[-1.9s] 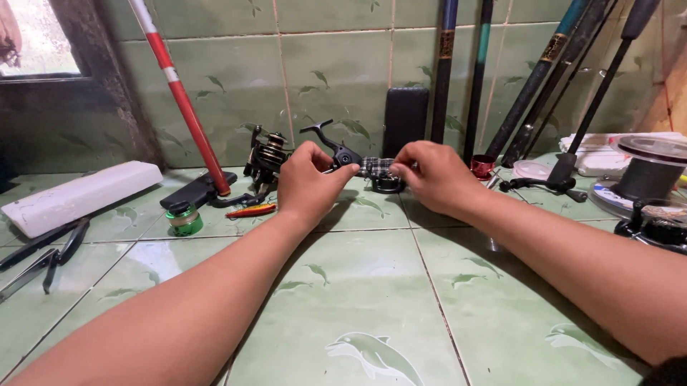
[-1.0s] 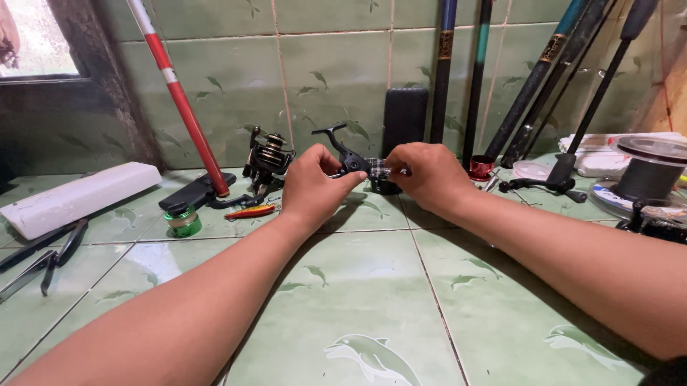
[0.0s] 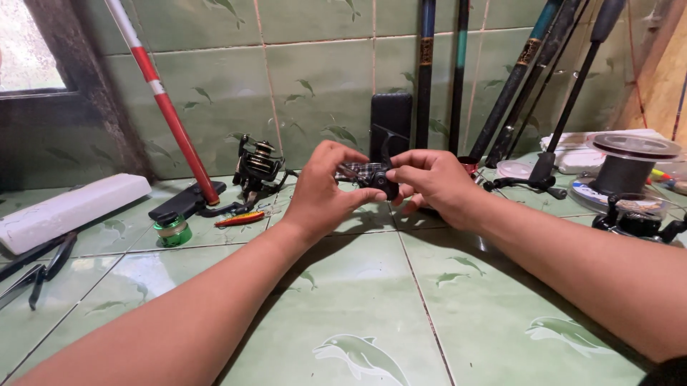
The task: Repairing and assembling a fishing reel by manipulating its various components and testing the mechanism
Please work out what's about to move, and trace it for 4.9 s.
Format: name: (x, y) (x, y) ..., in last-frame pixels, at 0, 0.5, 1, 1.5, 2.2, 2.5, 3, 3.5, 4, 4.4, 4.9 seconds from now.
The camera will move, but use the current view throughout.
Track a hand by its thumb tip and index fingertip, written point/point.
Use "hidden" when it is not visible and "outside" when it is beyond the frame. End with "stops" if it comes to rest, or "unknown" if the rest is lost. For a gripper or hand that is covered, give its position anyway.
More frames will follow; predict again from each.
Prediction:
black spinning reel body: (384, 181) (369, 170) (373, 161) (374, 164) (377, 181) (394, 194) (398, 199) (397, 206) (387, 211) (362, 240) (350, 235)
black reel side cover: hidden hidden hidden hidden (374, 176) (392, 192) (397, 195) (397, 199) (352, 171) (325, 177) (325, 176)
silver drive gear: hidden hidden hidden hidden hidden hidden hidden hidden (389, 206) (363, 234) (351, 230)
left hand: (383, 196)/(365, 161) (363, 169)/(361, 147) (364, 162)/(363, 157) (371, 166)/(361, 161) (368, 168)/(361, 170) (393, 215)/(389, 171) (401, 220)/(397, 179) (395, 201)/(392, 183) (350, 154)/(350, 155) (319, 165)/(319, 170) (315, 164)/(318, 164)
right hand: (391, 174)/(387, 168) (383, 176)/(385, 168) (387, 175)/(386, 167) (383, 181)/(384, 154) (394, 178)/(386, 174) (413, 190)/(402, 186) (418, 189)/(402, 188) (416, 192)/(402, 193) (410, 205)/(397, 200) (387, 246)/(380, 229) (370, 220)/(366, 213)

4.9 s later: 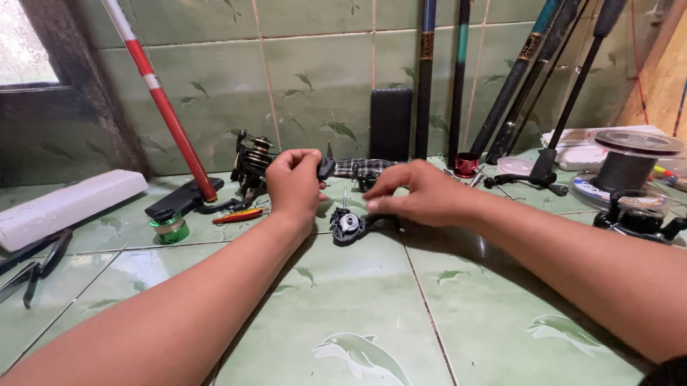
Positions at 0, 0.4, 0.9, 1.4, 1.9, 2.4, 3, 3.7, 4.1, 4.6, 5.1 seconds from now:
black spinning reel body: (348, 227) (348, 227) (348, 227) (348, 227) (348, 227) (348, 227) (348, 227) (348, 227) (348, 227) (362, 226) (357, 226)
black reel side cover: (325, 168) (344, 152) (365, 168) (380, 176) (380, 168) (377, 157) (379, 164) (396, 191) stops
silver drive gear: (349, 222) (349, 222) (349, 222) (349, 222) (349, 222) (349, 222) (349, 222) (349, 222) (349, 222) (363, 220) hidden
left hand: (316, 156)/(318, 156) (349, 157)/(344, 143) (355, 174)/(367, 168) (365, 173)/(381, 165) (369, 166)/(374, 146) (373, 161)/(376, 159) (369, 171)/(369, 158) (329, 150)/(329, 161) (342, 183)/(334, 200) (354, 196)/(350, 203) (354, 196)/(353, 201)
right hand: (371, 212)/(367, 204) (423, 208)/(421, 203) (421, 201)/(420, 196) (382, 194)/(381, 161) (388, 189)/(383, 150) (393, 176)/(391, 153) (395, 169)/(398, 153) (410, 183)/(406, 176) (425, 196)/(426, 190) (372, 218)/(366, 215) (365, 227)/(359, 232)

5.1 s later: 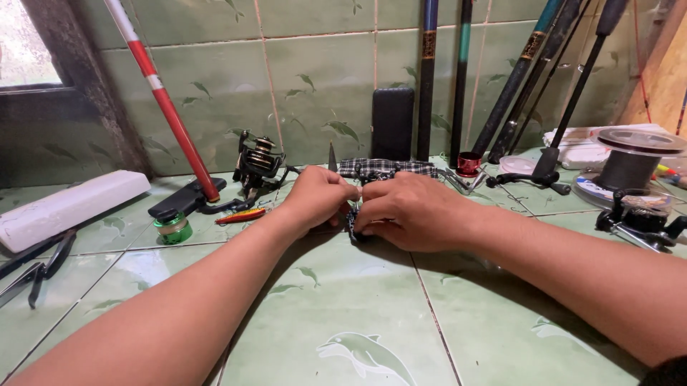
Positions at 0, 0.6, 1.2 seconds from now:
right hand: (367, 228)/(361, 232) (366, 210)/(366, 209) (409, 152)/(407, 147)

